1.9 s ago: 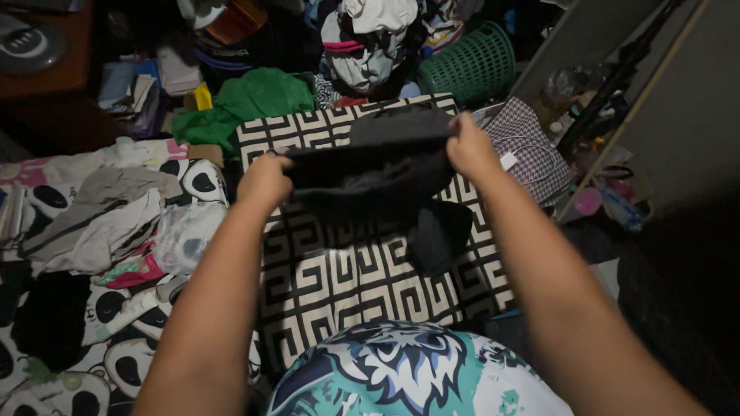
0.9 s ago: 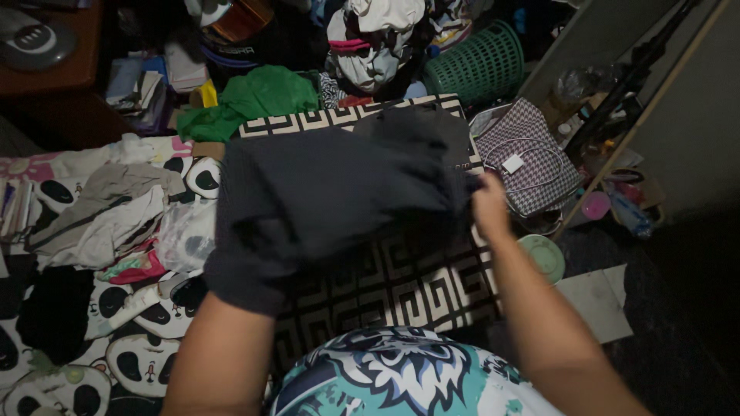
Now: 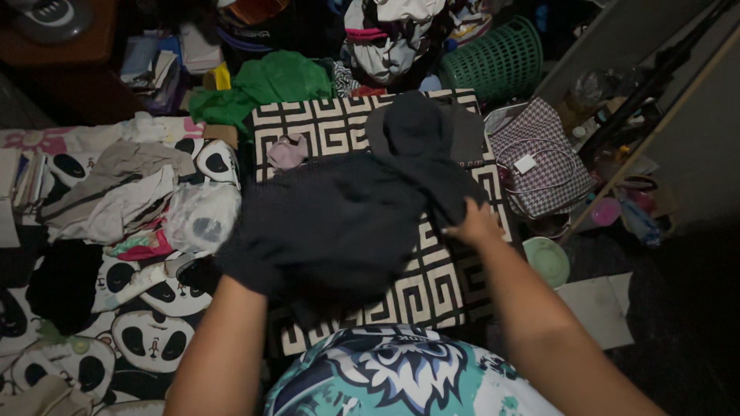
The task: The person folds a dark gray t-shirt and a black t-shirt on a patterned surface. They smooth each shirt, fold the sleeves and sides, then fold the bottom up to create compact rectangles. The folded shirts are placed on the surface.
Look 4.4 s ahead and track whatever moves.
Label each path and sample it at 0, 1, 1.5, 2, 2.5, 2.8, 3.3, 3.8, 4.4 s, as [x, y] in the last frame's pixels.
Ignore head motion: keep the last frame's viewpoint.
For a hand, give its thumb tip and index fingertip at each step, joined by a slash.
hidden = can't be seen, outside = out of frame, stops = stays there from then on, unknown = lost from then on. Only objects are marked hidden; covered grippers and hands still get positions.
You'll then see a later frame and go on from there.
black pants: [347, 220] [364, 215] [379, 209] [385, 211] [382, 218] [374, 221] [387, 217] [384, 221] [385, 227]
left hand: [272, 190]/[291, 189] [412, 181]/[401, 175] [365, 174]/[384, 167] [391, 195]/[385, 190] [374, 202]/[358, 190] [392, 182]/[397, 190] [382, 178]/[393, 180] [381, 194]/[378, 190] [393, 191]/[395, 166]
right hand: [448, 227]/[470, 199] [446, 153]/[446, 163] [424, 194]/[425, 190] [418, 199]/[414, 198] [410, 184]/[420, 178] [397, 208]/[404, 189] [412, 214]/[423, 191] [450, 194]/[431, 197] [409, 209]/[410, 197]

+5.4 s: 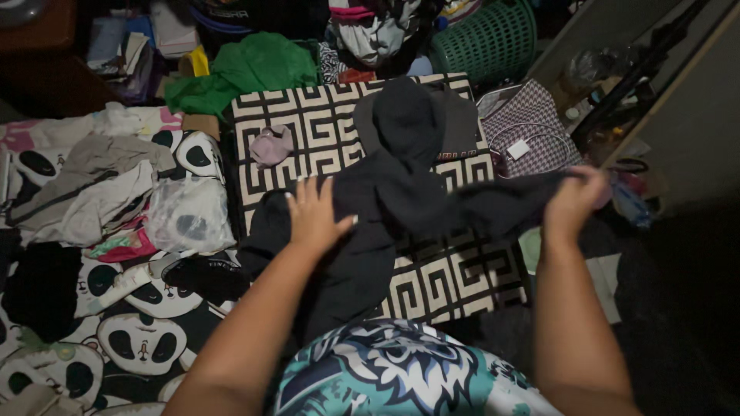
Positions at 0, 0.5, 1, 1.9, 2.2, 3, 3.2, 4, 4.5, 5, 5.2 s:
black pants: [376, 214] [372, 222] [370, 230] [387, 241] [379, 236] [378, 242] [378, 238] [358, 242] [347, 228] [352, 222] [349, 213]
left hand: [355, 222]/[334, 178] [333, 248]/[338, 238] [344, 167]/[354, 164] [386, 218]/[408, 204] [361, 222]/[378, 206] [379, 177]/[398, 185] [376, 207]/[368, 196] [263, 232]/[236, 243] [216, 192]/[226, 178] [271, 231]/[240, 237] [279, 236]/[256, 238]
right hand: [558, 177]/[560, 167] [432, 150]/[433, 160] [398, 215]/[387, 195] [425, 182]/[438, 160] [458, 172]/[448, 171] [441, 185]/[424, 186] [452, 172]/[431, 176] [417, 226]/[435, 196] [439, 212]/[443, 201] [432, 234]/[428, 213] [476, 190]/[470, 169]

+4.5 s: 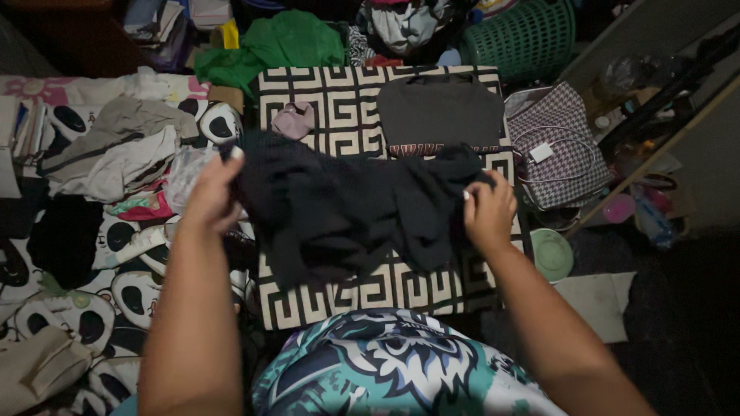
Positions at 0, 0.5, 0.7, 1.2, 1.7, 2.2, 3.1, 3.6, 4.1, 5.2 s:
black pants: [364, 208] [368, 204] [367, 195] [391, 194] [365, 219] [373, 220] [376, 216] [378, 216] [379, 205] [393, 203]
left hand: [241, 158]/[251, 146] [287, 206]/[256, 209] [295, 211]/[271, 211] [178, 212]/[205, 184] [242, 217]/[254, 226] [245, 232]/[251, 234] [224, 245]/[227, 246] [239, 251]/[221, 246] [340, 175]/[321, 144] [362, 218]/[362, 211]
right hand: [457, 203]/[463, 191] [448, 224]/[446, 202] [498, 183]/[494, 161] [657, 132]/[665, 109] [486, 149]/[491, 142] [516, 208]/[493, 201] [593, 204]/[616, 198] [507, 234]/[524, 235] [496, 162]/[483, 171] [485, 172]/[476, 173]

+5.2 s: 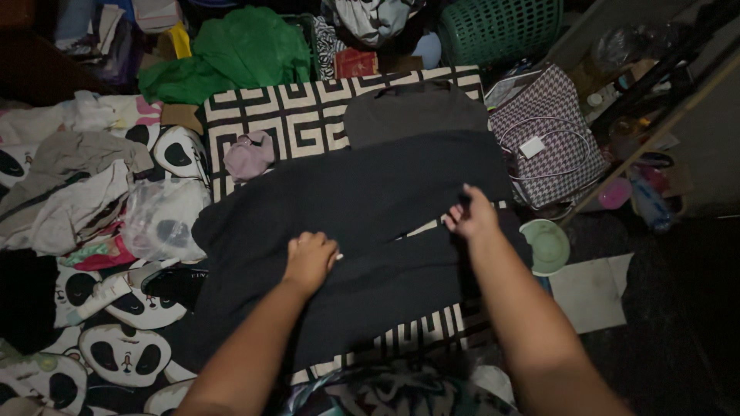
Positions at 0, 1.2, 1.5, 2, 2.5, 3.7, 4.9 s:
black pants: [370, 237] [363, 252] [363, 251] [359, 231] [356, 209] [332, 225] [356, 214]
left hand: [337, 258]/[336, 249] [216, 355]/[207, 354] [207, 343]/[189, 337] [117, 257]/[128, 242] [228, 241]/[208, 244] [185, 228]/[176, 235] [235, 228]/[215, 210]
right hand: [472, 188]/[462, 187] [550, 261]/[562, 251] [575, 262]/[591, 250] [622, 138]/[615, 135] [491, 203]/[511, 204] [445, 144]/[442, 136] [266, 220]/[274, 179]

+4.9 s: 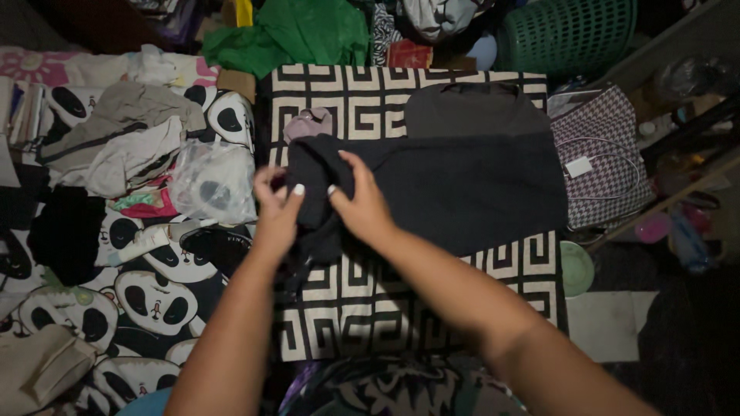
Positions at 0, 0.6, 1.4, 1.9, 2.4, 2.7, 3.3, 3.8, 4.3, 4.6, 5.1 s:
black pants: [416, 196] [408, 197] [401, 199] [372, 187] [383, 242] [394, 246] [381, 241] [380, 241] [397, 235] [358, 188] [429, 245]
left hand: [298, 192]/[280, 173] [284, 223]/[241, 207] [268, 203]/[268, 190] [174, 229]/[194, 244] [100, 250]/[128, 223] [190, 247]/[202, 242] [316, 220]/[309, 209] [409, 265]/[400, 234] [399, 299]/[387, 242] [345, 287]/[313, 229] [449, 313]/[473, 265]
right hand: [332, 188]/[345, 151] [355, 190]/[355, 171] [530, 204]/[497, 193] [587, 212]/[559, 175] [656, 257]/[643, 225] [631, 269]/[623, 243] [504, 250]/[492, 220] [492, 240]/[498, 236] [492, 218]/[477, 195] [450, 169]/[425, 154] [601, 222]/[591, 224]

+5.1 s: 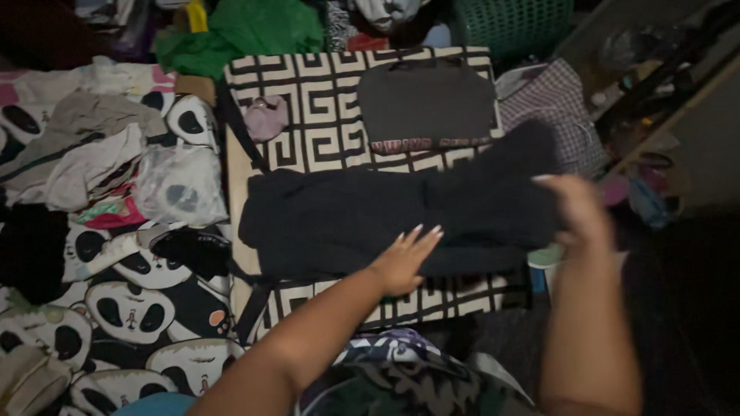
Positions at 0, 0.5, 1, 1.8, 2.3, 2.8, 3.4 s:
black pants: [393, 217] [351, 230] [353, 232] [295, 224] [270, 222] [335, 184] [354, 138]
left hand: [419, 282]/[437, 233] [321, 212]/[342, 217] [340, 245]/[342, 221] [258, 223]/[253, 222] [230, 226]/[236, 226] [279, 194]/[318, 194] [352, 181]/[344, 178]
right hand: [545, 175]/[538, 180] [422, 204]/[421, 185] [412, 223]/[419, 215] [326, 225]/[340, 199] [279, 231]/[289, 221] [402, 165]/[377, 172] [431, 126]/[447, 100]

